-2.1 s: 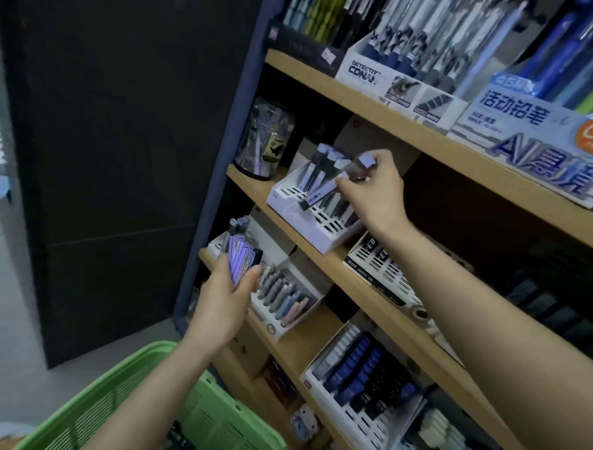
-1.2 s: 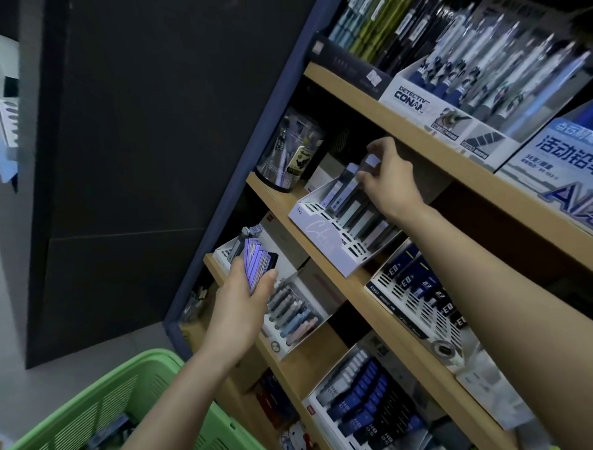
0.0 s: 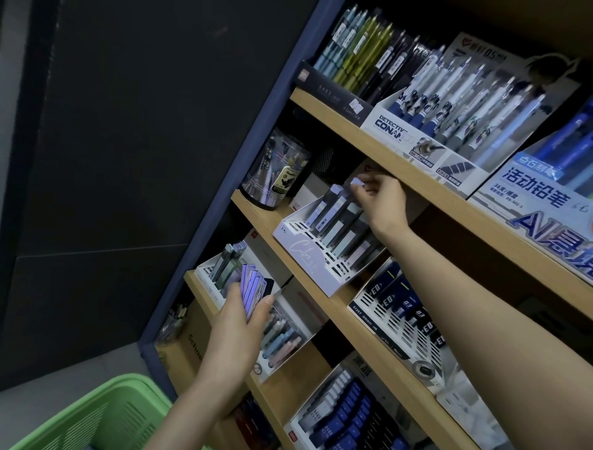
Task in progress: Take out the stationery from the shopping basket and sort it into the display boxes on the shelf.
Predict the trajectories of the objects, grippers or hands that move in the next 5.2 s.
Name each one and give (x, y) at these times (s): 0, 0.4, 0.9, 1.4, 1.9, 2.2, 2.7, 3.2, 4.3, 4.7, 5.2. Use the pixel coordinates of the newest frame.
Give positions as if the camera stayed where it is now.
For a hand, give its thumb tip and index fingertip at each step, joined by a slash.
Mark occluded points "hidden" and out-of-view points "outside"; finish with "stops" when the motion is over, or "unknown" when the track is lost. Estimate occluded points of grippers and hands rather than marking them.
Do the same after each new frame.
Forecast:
dark lead refill case with lavender cap: (337, 206) (329, 211) stops
black lead refill case: (267, 288) (260, 286) (262, 283) (270, 318) (294, 338) (332, 353) (453, 312) (432, 316) (433, 321) stops
purple holographic lead refill cases: (251, 289) (244, 287) (245, 286) (263, 295) (283, 318) (295, 337) (334, 366) (336, 366) (344, 370) (344, 365) (343, 363)
left hand: (265, 289)/(248, 281) (257, 286)/(251, 290) (261, 286)/(262, 301) (278, 288)/(294, 298) (303, 317)/(304, 337) (322, 344)/(316, 357) (351, 370)/(344, 393) (352, 371)/(350, 385) (362, 373)/(356, 392) (352, 369)/(358, 397) (349, 364)/(365, 377)
right hand: (355, 182)/(356, 179) (345, 193)/(347, 188) (329, 208)/(334, 191) (281, 279)/(275, 294) (303, 342)/(305, 338) (345, 367)/(346, 349) (473, 307)/(469, 303) (452, 307)/(446, 301) (448, 313)/(442, 298) (352, 374)/(349, 360) (357, 371)/(351, 368)

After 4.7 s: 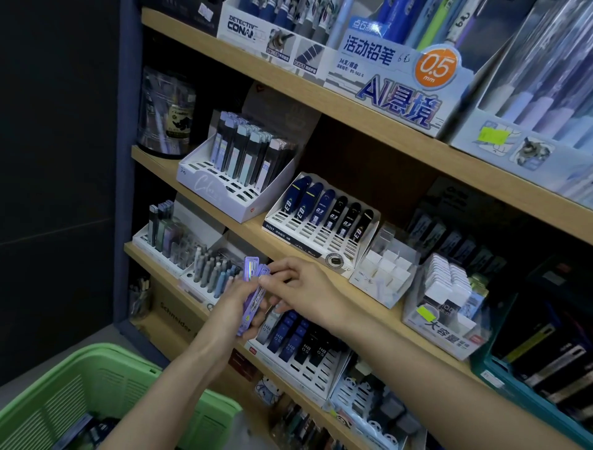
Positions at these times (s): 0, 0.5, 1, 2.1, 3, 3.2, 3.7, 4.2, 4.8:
purple lead refill case: (254, 304) (256, 302) (286, 298) (519, 303) (472, 299) (471, 299) (494, 309) (533, 325) (533, 325)
purple lead refill case: hidden hidden hidden hidden hidden hidden (387, 340) (438, 318) (431, 389)
purple holographic lead refill cases: (250, 274) (248, 272) (237, 277) (390, 294) (388, 307) (386, 314) (388, 319) (356, 310) (404, 324)
left hand: (259, 275)/(266, 296) (251, 271)/(273, 279) (259, 275)/(269, 275) (401, 300)/(404, 312) (399, 315)/(405, 322) (393, 321)/(402, 329) (391, 333)/(404, 343) (377, 314)/(379, 315) (435, 354)/(414, 344)
right hand: (258, 279)/(262, 270) (261, 275)/(264, 276) (289, 315)/(296, 308) (530, 297)/(553, 294) (470, 293)/(476, 278) (473, 289)/(478, 275) (455, 306)/(451, 294) (444, 330)/(460, 329) (434, 371)/(431, 327)

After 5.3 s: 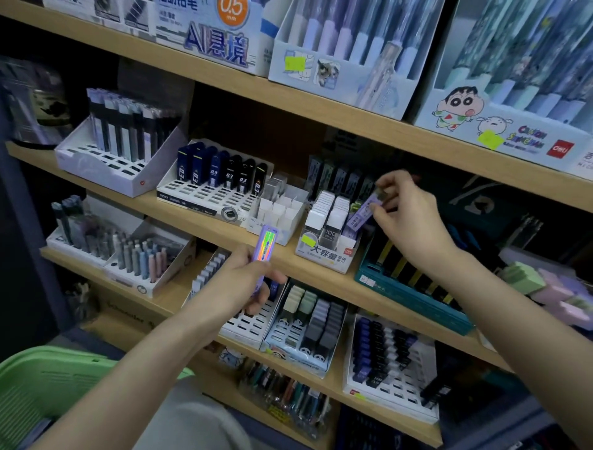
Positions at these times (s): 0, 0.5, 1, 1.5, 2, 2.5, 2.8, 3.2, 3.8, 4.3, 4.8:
purple lead refill case: (364, 212) (353, 225) (353, 224) (352, 227) (357, 218) (357, 218) (357, 218) hidden hidden hidden hidden
purple holographic lead refill cases: (264, 252) (253, 247) (241, 251) (249, 253) (278, 267) (324, 259) (342, 248) (372, 234) (355, 213) (352, 223) (351, 225)
left hand: (268, 262)/(271, 257) (257, 254)/(264, 249) (246, 257)/(254, 252) (253, 257)/(262, 252) (280, 265)/(275, 255) (322, 244)/(320, 241) (329, 240)/(330, 243) (371, 220)/(368, 212) (326, 237)/(335, 209) (322, 235)/(331, 200) (319, 237)/(335, 199)
right hand: (370, 202)/(375, 187) (351, 223)/(354, 209) (364, 219)/(358, 216) (355, 211)/(355, 192) (288, 262)/(281, 265) (322, 250)/(332, 226) (353, 248)/(359, 239) (365, 236)/(363, 211) (358, 200)/(354, 193) (354, 214)/(357, 204) (369, 220)/(358, 205)

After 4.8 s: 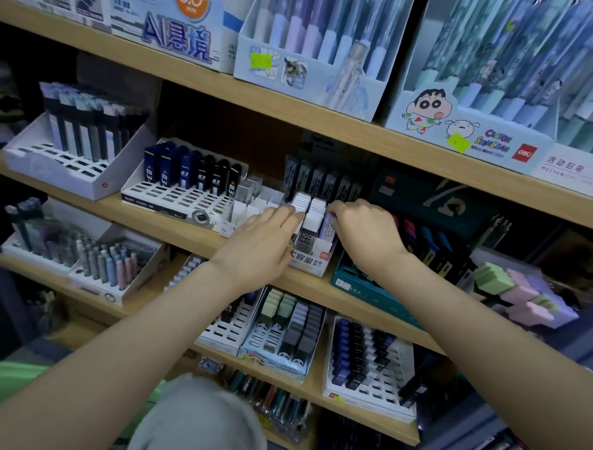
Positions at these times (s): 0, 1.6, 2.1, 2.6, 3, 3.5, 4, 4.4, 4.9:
right hand: (344, 222)/(333, 208) outside unknown

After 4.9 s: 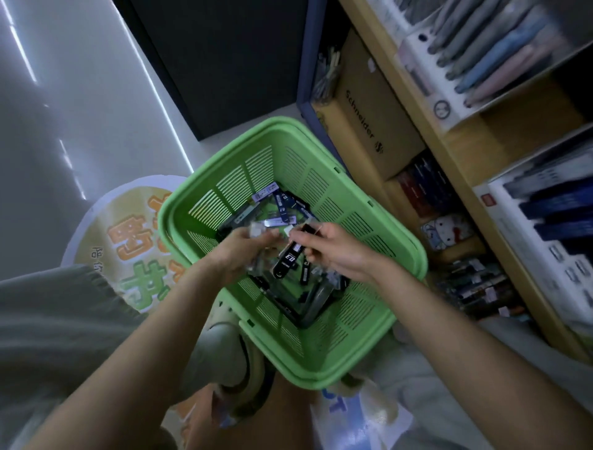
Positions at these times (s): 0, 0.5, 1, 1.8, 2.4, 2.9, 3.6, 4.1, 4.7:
black lead refill case: (293, 252) (325, 241) (474, 249) hidden hidden hidden hidden hidden hidden
clear lead refill case: hidden hidden (531, 201) hidden hidden outside outside hidden hidden
clear lead refill cases with white caps: (258, 237) (294, 240) (414, 210) outside outside outside outside outside outside
left hand: (278, 234)/(281, 242) (329, 231)/(339, 242) (469, 208)/(468, 220) outside outside outside outside outside unknown
right hand: (293, 238)/(287, 234) (324, 220)/(312, 217) (493, 198)/(440, 224) unknown

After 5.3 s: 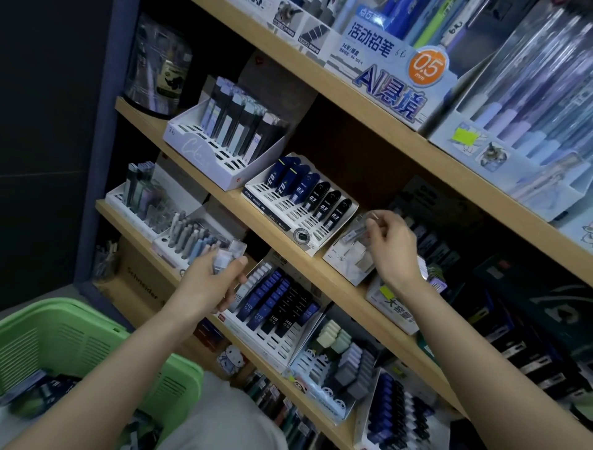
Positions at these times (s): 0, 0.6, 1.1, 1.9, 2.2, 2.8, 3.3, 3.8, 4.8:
clear lead refill case: (236, 251) (237, 253) (255, 269) (362, 226) (357, 232) (349, 237) (351, 237) (357, 231) hidden
clear lead refill case: hidden hidden hidden hidden hidden hidden hidden (241, 282) (372, 222)
clear lead refill cases with white caps: (222, 261) (223, 264) (235, 275) (224, 274) (223, 274) (224, 274) (224, 275) (237, 287) (235, 298)
left hand: (245, 256)/(243, 274) (247, 258)/(244, 276) (262, 274)/(260, 286) (248, 271)/(250, 278) (246, 272)/(247, 280) (247, 272)/(248, 281) (247, 274)/(248, 280) (269, 294)/(261, 276) (249, 281)/(249, 287)
right hand: (370, 218)/(365, 215) (353, 225)/(363, 210) (249, 263)/(251, 250) (382, 208)/(378, 203) (363, 220)/(367, 212) (347, 226)/(351, 217) (352, 226)/(358, 221) (302, 246)/(297, 236) (385, 215)/(391, 210)

